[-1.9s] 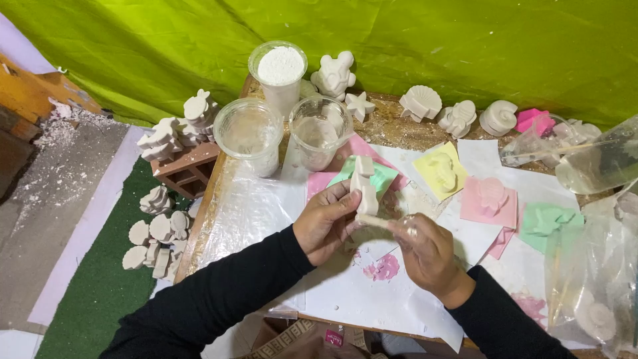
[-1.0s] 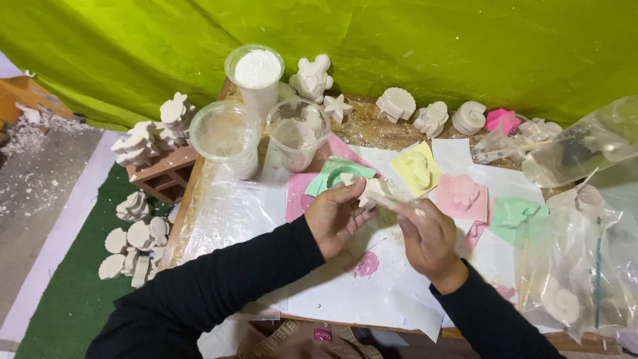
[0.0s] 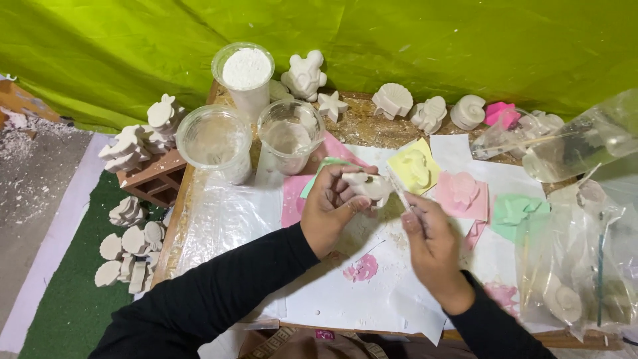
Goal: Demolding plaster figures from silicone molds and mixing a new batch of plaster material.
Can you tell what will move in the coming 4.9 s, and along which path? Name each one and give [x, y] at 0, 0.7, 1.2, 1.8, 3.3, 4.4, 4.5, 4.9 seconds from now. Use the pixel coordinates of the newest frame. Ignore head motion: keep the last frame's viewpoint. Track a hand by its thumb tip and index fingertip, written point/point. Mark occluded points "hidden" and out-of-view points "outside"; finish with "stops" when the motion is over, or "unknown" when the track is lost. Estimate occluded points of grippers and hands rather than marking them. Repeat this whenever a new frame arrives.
white plaster dolphin figure: [369, 186] [370, 188] [366, 187] [383, 205] [313, 231] [409, 214] [406, 210] [402, 208]
flat wooden stick: [400, 191] [386, 206] [406, 185] hidden [385, 215] hidden hidden hidden
clear plastic bag: [225, 225] [225, 225] [225, 225] [225, 225] [228, 259] [365, 244] [365, 244] [365, 236]
left hand: [367, 200]/[357, 174] [371, 205]/[359, 183] [369, 197]/[355, 169] [382, 221]/[373, 187] [219, 217]/[210, 220] [370, 185]/[371, 181] [364, 187]/[365, 180] [358, 187]/[359, 182]
right hand: [406, 218]/[404, 196] [394, 234]/[382, 212] [428, 212]/[423, 189] [393, 243]/[393, 187] [319, 237]/[306, 225] [416, 224]/[407, 208] [411, 220]/[399, 205] [409, 214]/[395, 199]

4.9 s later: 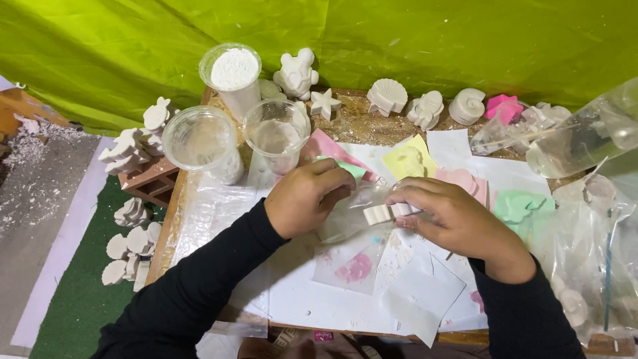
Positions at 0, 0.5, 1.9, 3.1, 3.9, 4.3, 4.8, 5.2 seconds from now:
white plaster dolphin figure: [391, 211] [456, 145] [566, 227] [591, 223] [601, 233] [612, 222] [595, 290] [514, 337]
clear plastic bag: [353, 239] [356, 227] [447, 240] [442, 224] [438, 229] [446, 215] [483, 251] [419, 263]
left hand: [348, 189]/[349, 184] [354, 181]/[354, 187] [380, 246]/[378, 250] [361, 228]/[373, 230] [352, 217]/[350, 231] [349, 218]/[345, 191] [396, 220]/[429, 244] [399, 220]/[384, 181]
right hand: [398, 217]/[384, 201] [459, 165]/[455, 126] [506, 236]/[527, 223] [522, 214]/[553, 197] [516, 228]/[548, 207] [527, 219]/[566, 196] [504, 281]/[552, 254] outside/[467, 336]

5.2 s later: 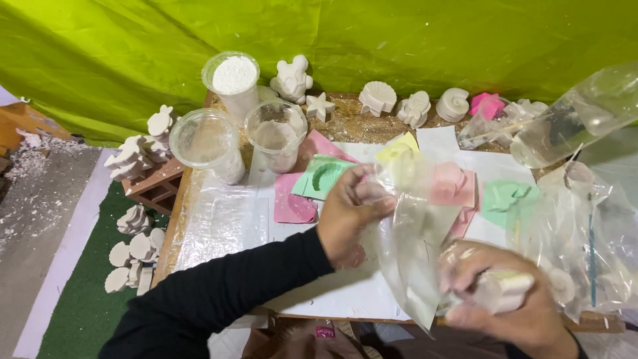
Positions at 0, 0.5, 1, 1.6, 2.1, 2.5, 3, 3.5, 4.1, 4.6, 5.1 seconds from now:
white plaster dolphin figure: [498, 291] [442, 182] [422, 184] [431, 126] [426, 97] [441, 109] [420, 153] [433, 135] [391, 187] [385, 202] [384, 194]
clear plastic bag: [414, 239] [386, 230] [379, 242] [378, 246] [401, 210] [404, 218] [384, 244] [401, 224] [403, 231] [405, 242] [415, 245]
left hand: [393, 204]/[379, 170] [377, 213]/[357, 177] [366, 216]/[371, 180] [354, 183]/[350, 202] [367, 171]/[371, 170] [367, 175]/[381, 176] [357, 216]/[363, 216] [364, 192]/[380, 184] [365, 204]/[358, 199] [367, 208]/[373, 208] [379, 207]/[386, 202]
right hand: [442, 317]/[457, 295] [406, 192]/[412, 175] [390, 202]/[390, 189] [444, 111]/[409, 107] [420, 110]/[437, 79] [439, 108]/[450, 90] [423, 153]/[421, 139] [426, 142]/[428, 109] [392, 210]/[394, 171] [405, 221]/[389, 207] [411, 220]/[407, 229]

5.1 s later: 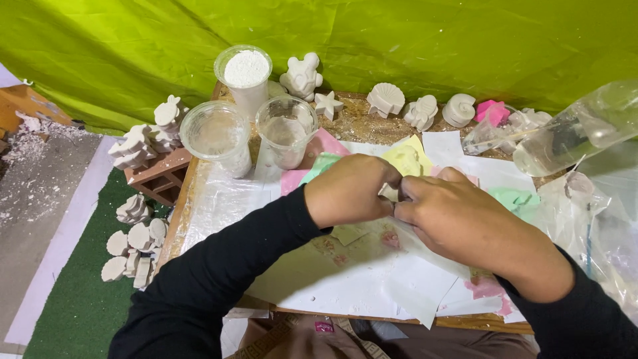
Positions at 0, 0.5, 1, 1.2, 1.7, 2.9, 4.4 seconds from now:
white plaster dolphin figure: [390, 192] [388, 197] [386, 201] [385, 204] [365, 194] [372, 190] [346, 202]
clear plastic bag: [419, 244] [416, 247] [387, 219] [392, 191] [390, 147] [422, 167] [414, 191]
left hand: [385, 205]/[392, 200] [391, 201]/[411, 194] [391, 173]/[412, 162] [381, 172]/[378, 124] [365, 195]/[360, 186] [372, 209]/[369, 171] [350, 203]/[352, 187]
right hand: [415, 219]/[410, 228] [420, 229]/[413, 221] [403, 197]/[392, 206] [423, 180]/[409, 185] [426, 166]/[465, 111] [359, 209]/[373, 192] [449, 133]/[445, 137]

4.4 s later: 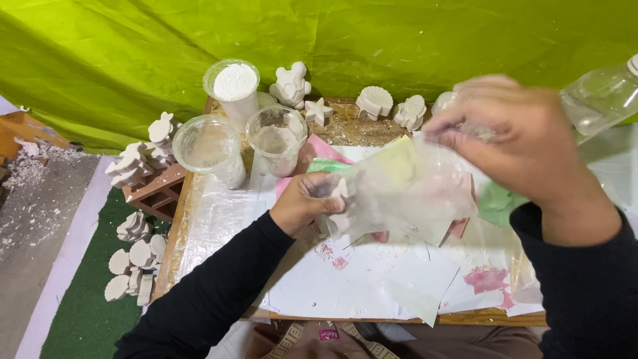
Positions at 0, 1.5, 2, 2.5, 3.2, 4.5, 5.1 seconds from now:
white plaster dolphin figure: [340, 207] [347, 201] [350, 203] [356, 209] [345, 203] stops
clear plastic bag: [404, 191] [404, 177] [414, 194] [404, 203] [387, 176] [384, 181] [389, 177]
thin wooden-handled paintbrush: hidden hidden [439, 165] [385, 185] [347, 167] [351, 169] [353, 169]
left hand: [344, 208]/[345, 192] [348, 200]/[349, 181] [349, 212]/[352, 191] [354, 221]/[358, 193] [343, 203]/[346, 174] stops

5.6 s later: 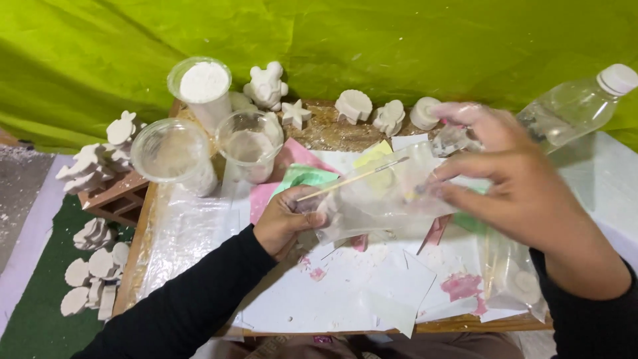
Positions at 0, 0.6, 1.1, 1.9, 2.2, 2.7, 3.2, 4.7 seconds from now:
white plaster dolphin figure: [329, 215] [331, 212] [342, 226] [549, 302] [524, 287] hidden hidden hidden
flat wooden stick: hidden hidden hidden [371, 214] [371, 214] [371, 214] [371, 214] [297, 185]
clear plastic bag: [384, 197] [384, 191] [390, 208] [570, 263] [551, 252] [529, 233] stops
thin wooden-handled paintbrush: [351, 179] [329, 180] [351, 190] [528, 256] [500, 257] [509, 257] hidden hidden
small paint strip: [417, 191] [348, 221] [360, 231] hidden hidden hidden hidden hidden
clear plastic mixing cup: [249, 145] [249, 145] [249, 145] [249, 145] [249, 145] [249, 145] [249, 145] [265, 174]
left hand: [325, 219]/[329, 193] [320, 217]/[326, 184] [339, 234]/[336, 207] [316, 219]/[322, 211] [317, 218]/[324, 212] [327, 218]/[330, 209] [335, 226]/[332, 217] [284, 206]/[243, 158]
right hand: [438, 187]/[432, 188] [451, 169]/[435, 156] [369, 223]/[366, 211] [568, 262]/[559, 289] [540, 252]/[555, 249] [548, 259]/[560, 265] [493, 255]/[490, 253] [290, 197]/[291, 199]

